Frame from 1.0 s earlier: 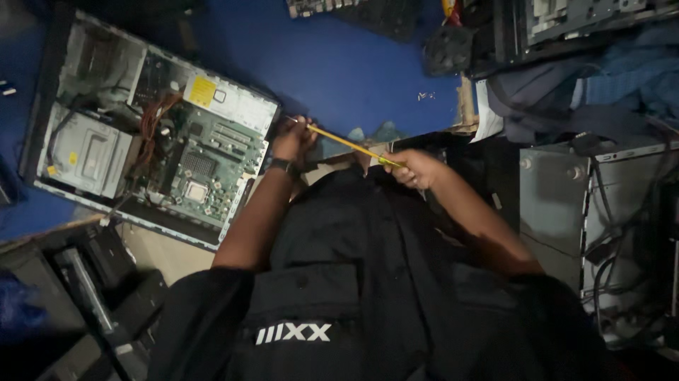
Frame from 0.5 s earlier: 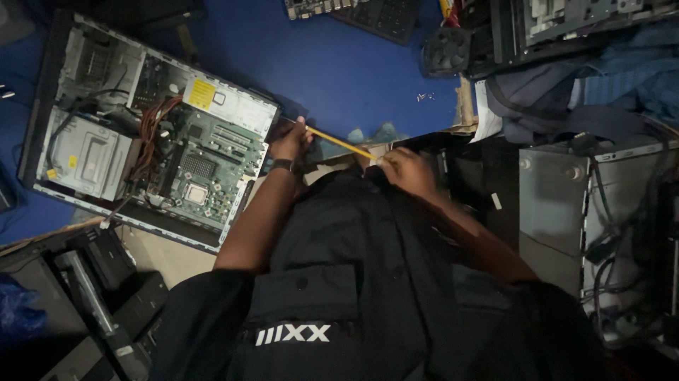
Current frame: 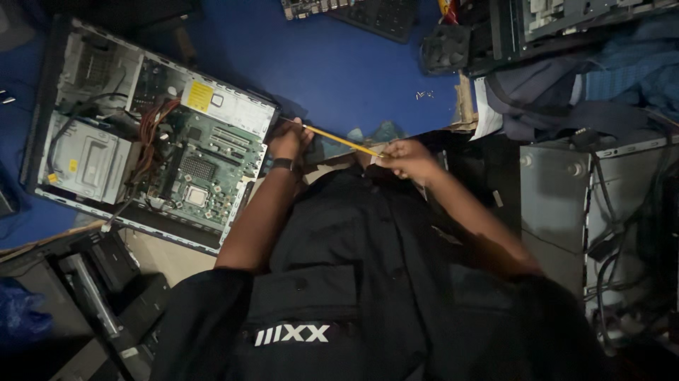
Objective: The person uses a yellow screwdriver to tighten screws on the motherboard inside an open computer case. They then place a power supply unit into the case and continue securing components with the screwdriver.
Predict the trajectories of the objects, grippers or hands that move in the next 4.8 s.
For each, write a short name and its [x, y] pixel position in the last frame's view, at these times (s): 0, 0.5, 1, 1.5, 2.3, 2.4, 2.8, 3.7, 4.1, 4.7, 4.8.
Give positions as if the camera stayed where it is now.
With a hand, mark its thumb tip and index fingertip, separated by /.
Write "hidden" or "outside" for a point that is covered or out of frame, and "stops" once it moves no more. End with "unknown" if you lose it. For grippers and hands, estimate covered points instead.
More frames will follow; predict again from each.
yellow screwdriver: [346, 143] [348, 148] [347, 142] [345, 149] [356, 98] [357, 95] [356, 93] [240, 144] stops
open computer case: [152, 134] [152, 134] [152, 134] [152, 134] [146, 139] [152, 137] [179, 127] [197, 122] [199, 120] [223, 119] [223, 119]
left hand: [299, 121]/[296, 123] [300, 121]/[299, 120] [301, 119]/[298, 120] [300, 125]/[302, 128] [173, 240]/[171, 227] [181, 238]/[178, 227] [241, 222]/[234, 216] [282, 192]/[273, 182] [259, 172]/[256, 163] [233, 132]/[230, 118] [226, 129]/[226, 123]
right hand: [381, 157]/[383, 158] [381, 155]/[381, 173] [379, 157]/[389, 166] [380, 159]/[382, 176] [379, 137]/[385, 133] [380, 136]/[385, 133] [377, 134]/[384, 130] [295, 242]/[284, 245] outside outside/[311, 346] [349, 372]/[323, 333]

